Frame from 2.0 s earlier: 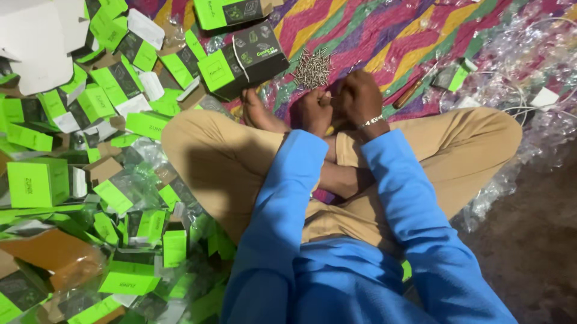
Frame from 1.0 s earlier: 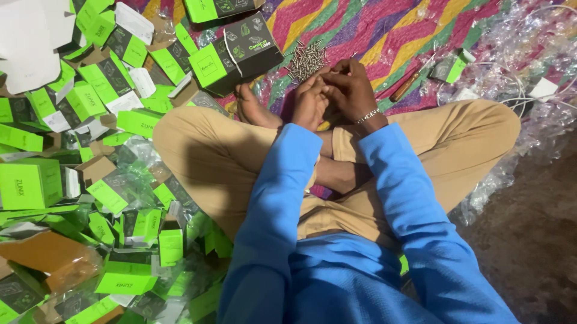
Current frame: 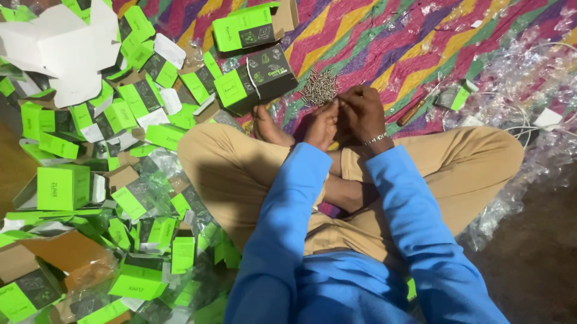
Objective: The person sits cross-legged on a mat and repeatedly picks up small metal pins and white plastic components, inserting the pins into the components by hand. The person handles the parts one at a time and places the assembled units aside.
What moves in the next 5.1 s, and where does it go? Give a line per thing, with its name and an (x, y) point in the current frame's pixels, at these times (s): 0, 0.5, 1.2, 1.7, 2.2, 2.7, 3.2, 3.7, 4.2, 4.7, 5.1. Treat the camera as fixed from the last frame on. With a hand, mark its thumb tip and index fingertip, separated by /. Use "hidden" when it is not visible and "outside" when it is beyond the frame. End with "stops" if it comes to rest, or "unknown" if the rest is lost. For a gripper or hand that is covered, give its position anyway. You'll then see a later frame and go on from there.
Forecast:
left hand: (337, 95)/(341, 94) (344, 107)/(347, 104) (330, 119)/(329, 116) (331, 110)/(330, 115) (319, 92)/(330, 104) (354, 107)/(355, 107) (334, 115)/(335, 116) (332, 116)/(331, 118) (336, 115)/(334, 121) (331, 102)/(330, 111) (343, 105)/(344, 114)
right hand: (343, 105)/(340, 96) (343, 104)/(340, 101) (336, 105)/(342, 108) (339, 104)/(345, 108) (373, 91)/(368, 84) (357, 109)/(357, 104) (354, 115)/(349, 108) (343, 118)/(339, 113) (345, 122)/(343, 114) (370, 95)/(376, 89) (376, 90)/(379, 86)

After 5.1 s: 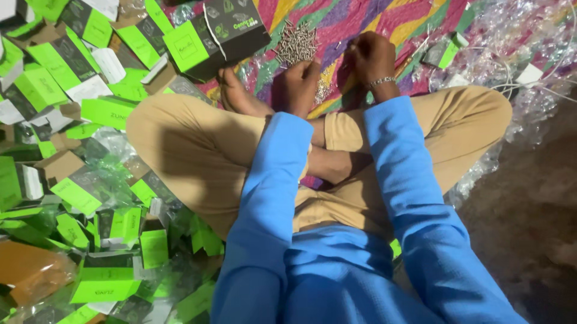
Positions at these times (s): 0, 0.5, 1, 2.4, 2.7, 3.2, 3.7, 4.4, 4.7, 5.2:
left hand: (317, 63)/(318, 73) (328, 65)/(334, 58) (312, 70)/(314, 64) (309, 53)/(299, 48) (324, 61)/(327, 64) (326, 70)/(324, 79) (315, 61)/(314, 80) (304, 68)/(300, 76) (306, 70)/(304, 74) (309, 69)/(307, 75)
right hand: (352, 43)/(354, 39) (332, 61)/(338, 61) (328, 59)/(331, 71) (346, 51)/(349, 44) (321, 75)/(324, 67) (325, 74)/(325, 68) (313, 77)/(311, 67) (314, 76)/(312, 73) stops

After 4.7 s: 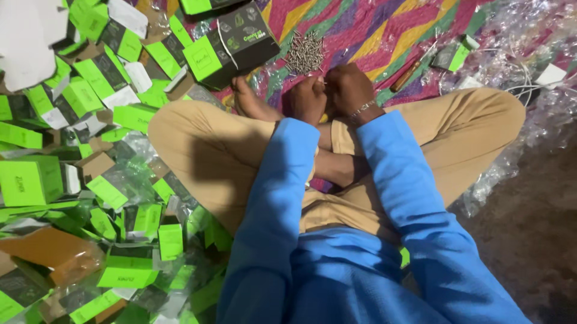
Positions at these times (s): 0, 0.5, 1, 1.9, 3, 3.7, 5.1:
left hand: (321, 78)/(319, 83) (324, 78)/(322, 83) (309, 59)/(317, 78) (328, 75)/(328, 69) (326, 80)/(323, 82) (312, 61)/(322, 72) (330, 72)/(337, 79)
right hand: (328, 82)/(327, 77) (331, 83)/(330, 80) (345, 55)/(347, 47) (330, 71)/(332, 67) (329, 80)/(331, 75) (357, 67)/(357, 58) (332, 79)/(329, 71)

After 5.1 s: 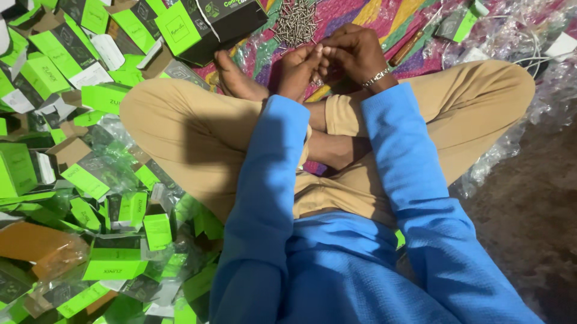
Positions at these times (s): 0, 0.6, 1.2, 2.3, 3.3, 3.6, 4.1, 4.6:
left hand: (322, 45)/(329, 52) (325, 51)/(325, 53) (323, 47)/(321, 52) (358, 20)/(369, 14) (330, 50)/(325, 52) (331, 49)/(329, 51) (277, 27)/(296, 42) (283, 33)/(294, 48)
right hand: (325, 52)/(321, 43) (339, 28)/(344, 38) (367, 20)/(377, 30) (353, 33)/(355, 29) (346, 46)/(342, 42) (354, 43)/(345, 42) (337, 57)/(337, 51) (325, 88)/(332, 77)

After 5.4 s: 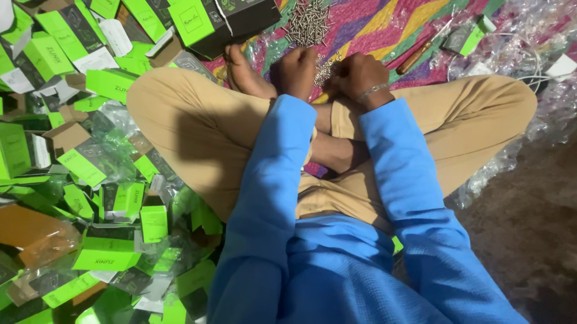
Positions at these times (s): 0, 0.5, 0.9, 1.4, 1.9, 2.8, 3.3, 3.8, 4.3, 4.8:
pile of long metal pins: (307, 23) (307, 23) (307, 23) (311, 26) (321, 11) outside outside stops
left hand: (313, 46)/(317, 55) (320, 46)/(329, 47) (283, 15)/(294, 40) (320, 19)/(308, 14) (316, 35)/(314, 35) (288, 90)/(285, 94) (283, 93)/(278, 99) (295, 89)/(293, 93) (298, 83)/(298, 85) (308, 81)/(309, 80)
right hand: (331, 82)/(338, 74) (325, 73)/(323, 67) (335, 49)/(333, 42) (326, 66)/(330, 45) (316, 62)/(309, 48) (331, 39)/(331, 21) (328, 28)/(328, 19) (286, 53)/(282, 42) (332, 2)/outside (343, 29)/(344, 19)

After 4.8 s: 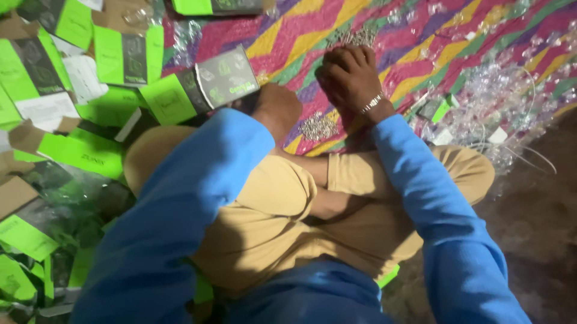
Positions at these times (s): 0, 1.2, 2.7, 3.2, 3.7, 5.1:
green and black box with white band: (200, 86) (200, 86) hidden (135, 31) hidden outside
left hand: (283, 115)/(282, 114) (265, 115)/(264, 112) unknown
right hand: (323, 73)/(325, 65) (338, 116)/(336, 110) (292, 147)/(281, 129) (462, 149)/(462, 144) (436, 125)/(451, 113) (500, 226)/(539, 147)

